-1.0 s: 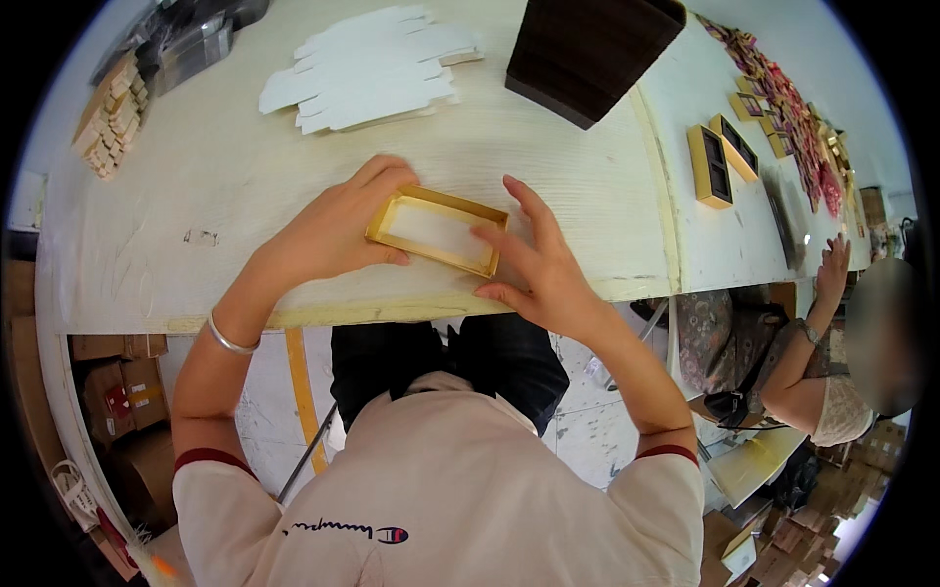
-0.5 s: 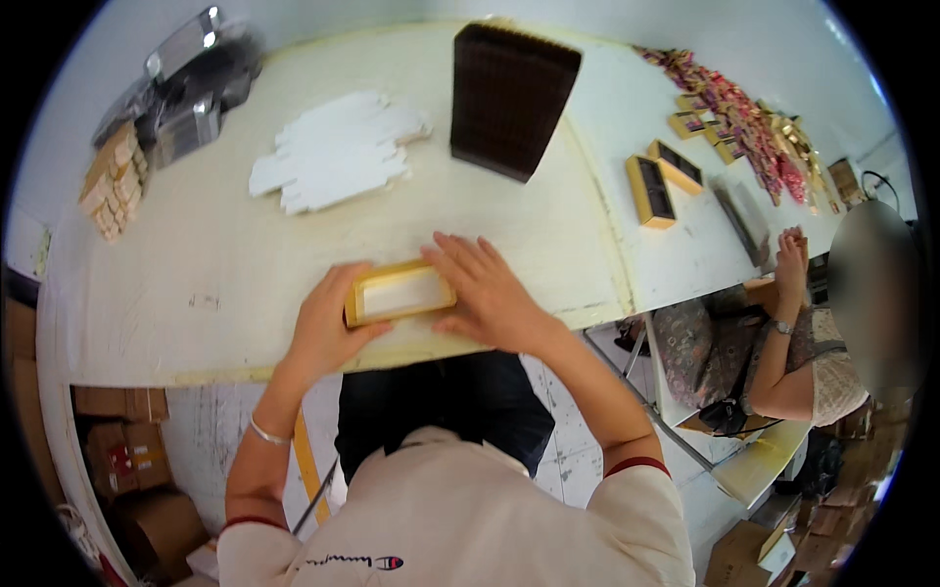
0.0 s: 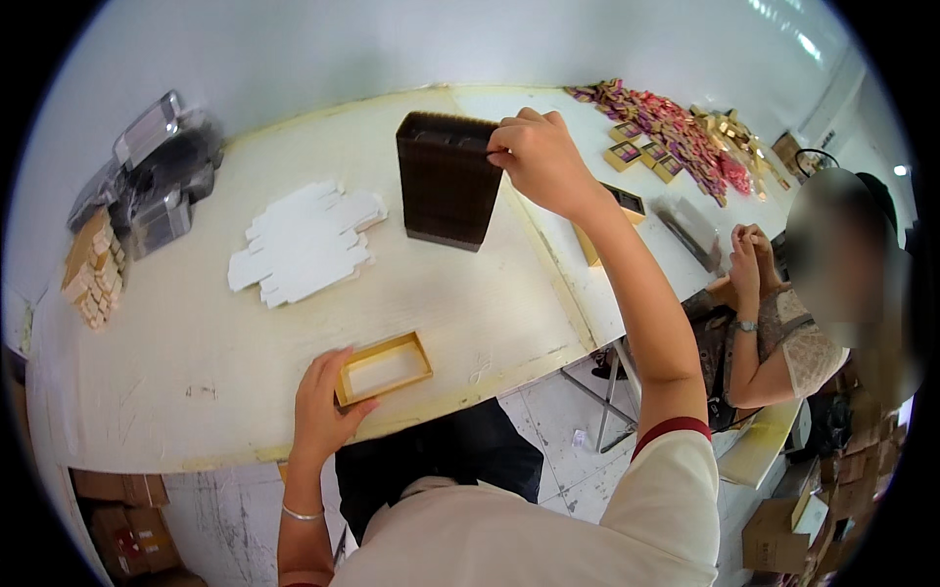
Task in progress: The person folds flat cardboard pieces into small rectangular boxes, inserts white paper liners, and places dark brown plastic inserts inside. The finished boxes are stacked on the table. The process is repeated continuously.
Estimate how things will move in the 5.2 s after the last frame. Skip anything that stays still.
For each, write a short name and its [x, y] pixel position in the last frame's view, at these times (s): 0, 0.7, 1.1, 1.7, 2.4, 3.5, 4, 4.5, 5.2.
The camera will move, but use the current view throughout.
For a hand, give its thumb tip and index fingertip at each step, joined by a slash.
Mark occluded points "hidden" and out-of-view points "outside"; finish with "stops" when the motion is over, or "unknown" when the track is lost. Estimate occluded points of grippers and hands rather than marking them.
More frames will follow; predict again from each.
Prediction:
gold cardboard box: [382, 368] [401, 368] [420, 369] [390, 366] [381, 367] [565, 275] [581, 242] stops
dark brown plastic insert: [449, 134] [446, 363] [419, 364] [390, 363] [381, 363] [569, 267] [585, 236] stops
white and gold cardboard blank: [305, 242] [305, 242] [305, 242] [305, 242] [305, 242] [305, 242] [300, 245] [314, 260] [284, 240]
left hand: [375, 402]/[348, 351] [400, 402]/[377, 336] [402, 404]/[392, 342] [413, 413]/[408, 340] [410, 412]/[392, 344] [385, 358]/[381, 316] [328, 292]/[318, 276] [279, 268]/[276, 265] [221, 246]/[217, 237]
right hand: [498, 157]/[498, 153] [462, 311]/[470, 336] [465, 363]/[452, 337] [452, 392]/[416, 371] [406, 411]/[401, 378] [574, 299]/[583, 271] [533, 307]/[541, 287] [506, 308]/[521, 285] [505, 307]/[519, 286]

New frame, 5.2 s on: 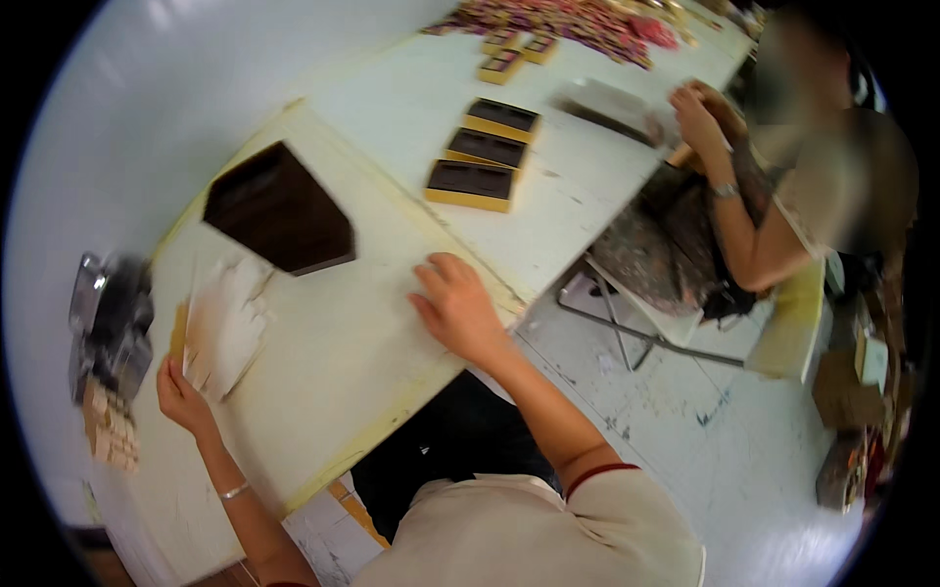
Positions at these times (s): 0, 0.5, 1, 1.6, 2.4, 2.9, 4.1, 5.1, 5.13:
white and gold cardboard blank: [217, 326] [338, 424] [309, 420] [315, 413] [320, 424] [318, 400] [315, 434] [321, 445] [320, 443]
left hand: [170, 363]/[166, 356] [343, 487]/[345, 484] [339, 441]/[335, 432] [367, 458]/[350, 442] [341, 464]/[337, 460] [342, 501]/[318, 482] [334, 462]/[328, 446] [302, 448]/[290, 418] [305, 449]/[295, 417]
right hand: [415, 298]/[418, 271] [434, 293]/[434, 263] [377, 445]/[353, 427] [375, 446]/[356, 423] [369, 454]/[366, 447] [382, 446]/[376, 441] [356, 435]/[344, 421] [360, 436]/[351, 435] [361, 436]/[352, 436]

